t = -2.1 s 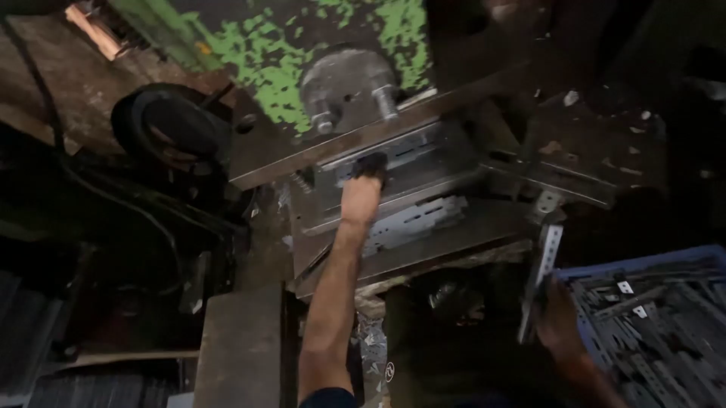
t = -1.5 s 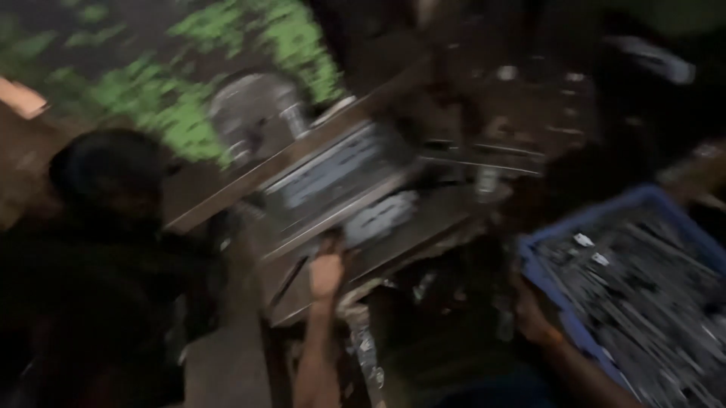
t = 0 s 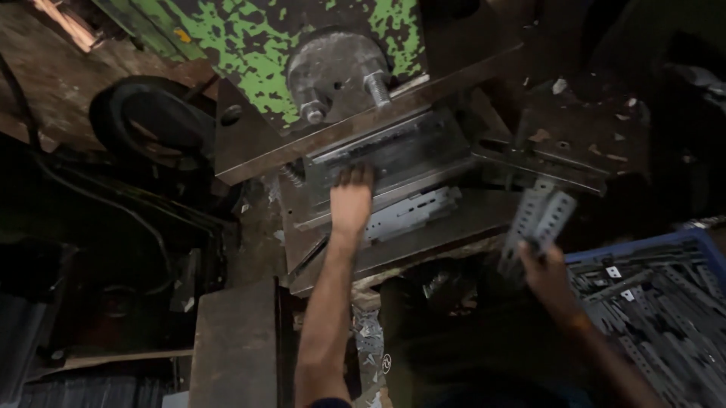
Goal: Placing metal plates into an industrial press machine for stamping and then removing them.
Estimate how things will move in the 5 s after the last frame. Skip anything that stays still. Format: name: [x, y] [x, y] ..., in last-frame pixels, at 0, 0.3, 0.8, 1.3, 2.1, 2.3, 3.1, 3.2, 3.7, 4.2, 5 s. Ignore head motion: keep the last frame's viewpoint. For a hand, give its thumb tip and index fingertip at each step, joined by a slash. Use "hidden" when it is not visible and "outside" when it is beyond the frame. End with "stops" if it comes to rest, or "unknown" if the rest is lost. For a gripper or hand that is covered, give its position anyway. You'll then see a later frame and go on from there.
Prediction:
perforated metal plate: [522, 230] [530, 295] [533, 296] [478, 219] [487, 241] [540, 277] [531, 265] [525, 259] [392, 200] [424, 262] outside
perforated metal plate: [544, 230] [534, 301] [531, 301] [480, 216] [491, 240] [549, 282] [527, 268] [515, 261] [396, 199] [424, 264] outside
perforated metal plate: [372, 168] [383, 151] [394, 163] [417, 186] [460, 228] [563, 284] [546, 268] [526, 259] [394, 200] [424, 258] outside
perforated metal plate: [411, 212] [411, 212] [411, 212] [403, 215] [371, 165] [377, 153] [383, 156] [384, 157] [389, 159] [418, 237] outside
left hand: [366, 182]/[365, 163] [392, 178]/[382, 156] [406, 232]/[402, 215] [373, 238]/[371, 233] [363, 183]/[364, 169] [369, 173]/[372, 165] [401, 225]/[394, 214] [398, 228]/[390, 216] [402, 229]/[391, 219] [385, 249]/[376, 231] [382, 254]/[371, 248]
right hand: [521, 246]/[518, 246] [542, 289]/[532, 283] [536, 290]/[521, 290] [485, 212]/[489, 201] [468, 268]/[467, 240] [549, 293]/[548, 278] [507, 288]/[512, 276] [506, 271]/[521, 260] [423, 200]/[418, 183] [450, 258]/[451, 234] outside

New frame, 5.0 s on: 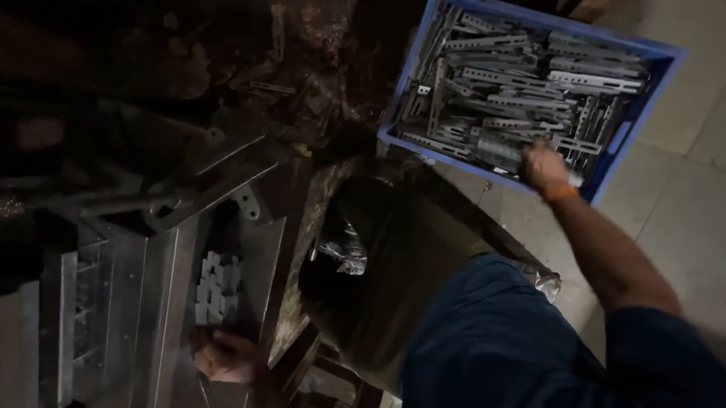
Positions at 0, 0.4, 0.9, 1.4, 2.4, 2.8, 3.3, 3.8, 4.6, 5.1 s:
perforated metal plate: [212, 304] [212, 304] [242, 274] [83, 256] [51, 286] [34, 302] [292, 164] [375, 161] [189, 255] [139, 317]
perforated metal plate: hidden hidden hidden [194, 272] [175, 273] [180, 279] [45, 283] [73, 273] [92, 283] [104, 290]
perforated metal plate: hidden hidden hidden hidden hidden hidden [177, 275] [177, 275] [173, 250] [194, 279]
left hand: [213, 329]/[204, 329] [222, 320]/[204, 329] [246, 331]/[227, 323] [104, 284]/[89, 268] [185, 310]/[153, 298] [200, 294]/[179, 277] [84, 299]/[68, 291] [209, 282]/[176, 280] [197, 294]/[189, 287] [194, 316]/[174, 305]
right hand: [523, 162]/[526, 159] [498, 148]/[499, 131] [359, 232]/[348, 211] [351, 218]/[343, 201] [287, 239]/[271, 222] [85, 327]/[15, 315] [295, 179]/[294, 180] [357, 160]/[360, 163] [183, 248]/[162, 243] [133, 304]/[101, 308]

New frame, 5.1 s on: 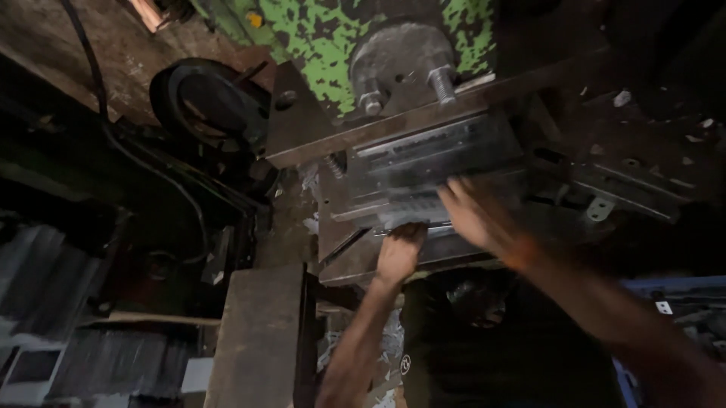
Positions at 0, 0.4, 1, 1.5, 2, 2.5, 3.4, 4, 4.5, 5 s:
perforated metal plate: [425, 211] [592, 310] [570, 331] [545, 273] [448, 220] [566, 267] [623, 295] [449, 212] [580, 305] outside
perforated metal plate: [431, 181] [612, 316] [575, 336] [536, 271] [448, 218] [579, 266] [626, 293] [452, 210] [581, 305] outside
perforated metal plate: [429, 229] [428, 160] [422, 160] [434, 166] [445, 173] [611, 259] [633, 285] [459, 204] [583, 307] outside
perforated metal plate: hidden [455, 229] [455, 229] [455, 229] [452, 243] [431, 178] [439, 176] [445, 175] [568, 274] outside
left hand: [417, 244]/[423, 227] [423, 179]/[427, 166] [423, 235]/[426, 223] unknown
right hand: [452, 206]/[440, 188] [607, 308]/[595, 303] [587, 330]/[566, 323] [561, 293]/[573, 275] [466, 218]/[458, 203] [561, 290]/[565, 270] [582, 304]/[596, 296] [468, 223]/[458, 201] [585, 310]/[598, 285] outside

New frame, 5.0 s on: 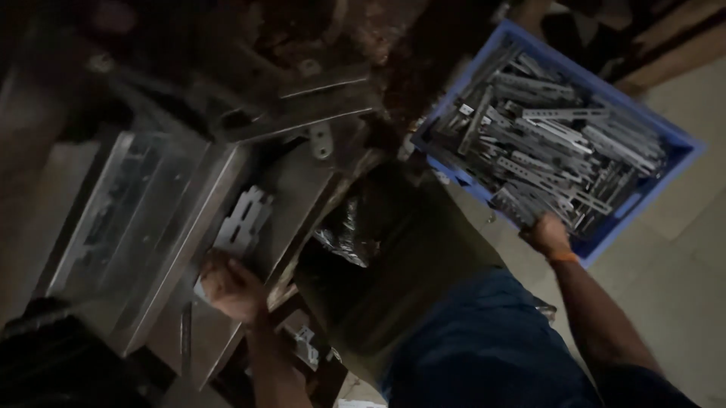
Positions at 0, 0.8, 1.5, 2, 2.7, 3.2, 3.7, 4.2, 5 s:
perforated metal plate: [522, 211] [536, 171] hidden hidden hidden hidden hidden hidden hidden
perforated metal plate: [522, 211] [536, 171] hidden hidden hidden hidden hidden hidden hidden
perforated metal plate: [522, 211] [532, 173] hidden hidden hidden hidden hidden hidden hidden
perforated metal plate: [522, 211] [538, 170] hidden hidden hidden hidden hidden hidden hidden
perforated metal plate: [233, 240] [233, 240] [250, 231] [94, 167] [96, 162] [116, 168] [135, 173] [407, 152] [390, 128]
perforated metal plate: hidden hidden hidden [190, 228] [190, 228] [180, 222] [179, 230] [84, 161] [117, 179]
left hand: [230, 259]/[222, 253] [222, 254]/[216, 255] [236, 268]/[227, 260] [112, 198]/[96, 175] [213, 227]/[184, 210] [205, 243]/[190, 217] [210, 243]/[194, 220] [121, 180]/[105, 161] [220, 243]/[210, 227]
right hand: [520, 231]/[536, 228] [522, 203]/[534, 182] [386, 224]/[381, 201] [369, 211]/[364, 191] [365, 211]/[362, 192] [285, 193]/[272, 170] [146, 205]/[111, 174] [406, 148]/[395, 152] [380, 163]/[387, 171]

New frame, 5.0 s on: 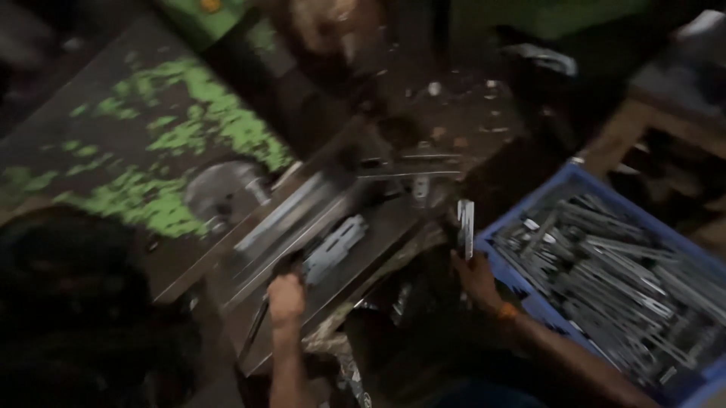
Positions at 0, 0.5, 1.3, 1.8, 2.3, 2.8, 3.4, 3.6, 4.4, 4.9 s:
perforated metal plate: [466, 230] [304, 242] [458, 257] [460, 257] [424, 219] [275, 226] [458, 230] [491, 251] [388, 234] [302, 212]
perforated metal plate: [280, 215] [280, 215] [470, 257] [471, 259] [422, 220] [270, 228] [466, 231] [490, 251] [384, 236] [297, 215]
perforated metal plate: [327, 252] [317, 256] [269, 191] [265, 200] [263, 199] [260, 198] [478, 228] [494, 250] [375, 231] [299, 214]
perforated metal plate: hidden hidden [317, 244] [317, 244] [319, 240] [300, 248] [263, 185] [259, 192] [265, 190] [268, 188]
left hand: [303, 283]/[301, 268] [319, 272]/[318, 275] [268, 219]/[270, 208] [322, 262]/[298, 247] [305, 267]/[306, 254] [309, 273]/[308, 254] [270, 205]/[271, 194] [299, 227]/[286, 215] [317, 258]/[298, 245] [322, 260]/[303, 247]
right hand: [452, 254]/[457, 263] [311, 236]/[291, 223] [459, 250]/[454, 246] [463, 258]/[455, 250] [406, 237]/[410, 224] [284, 228]/[272, 213] [461, 240]/[455, 230] [495, 243]/[481, 241] [375, 234]/[373, 215] [308, 220]/[299, 206]

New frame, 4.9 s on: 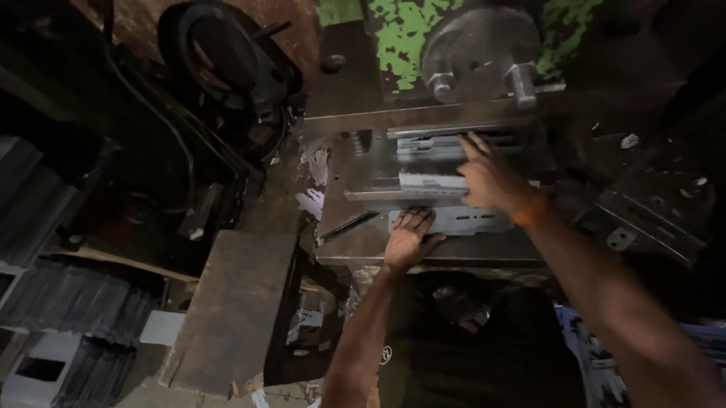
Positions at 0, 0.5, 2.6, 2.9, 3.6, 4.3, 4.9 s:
perforated metal plate: [448, 184] [493, 290] hidden hidden hidden hidden hidden
perforated metal plate: [448, 184] [493, 290] hidden hidden hidden hidden hidden
perforated metal plate: [448, 184] [484, 291] hidden hidden hidden hidden hidden
perforated metal plate: [451, 144] [504, 269] hidden hidden hidden hidden hidden
perforated metal plate: [448, 220] [448, 220] [448, 220] [450, 202] [456, 153] [492, 163] [492, 163]
left hand: [441, 236]/[432, 214] [403, 250]/[404, 225] unknown
right hand: [463, 196]/[466, 178] [527, 301]/[537, 290] [541, 362]/[554, 348] [498, 363]/[501, 347] [521, 344]/[527, 330] [516, 350]/[520, 339] [508, 354]/[513, 342]

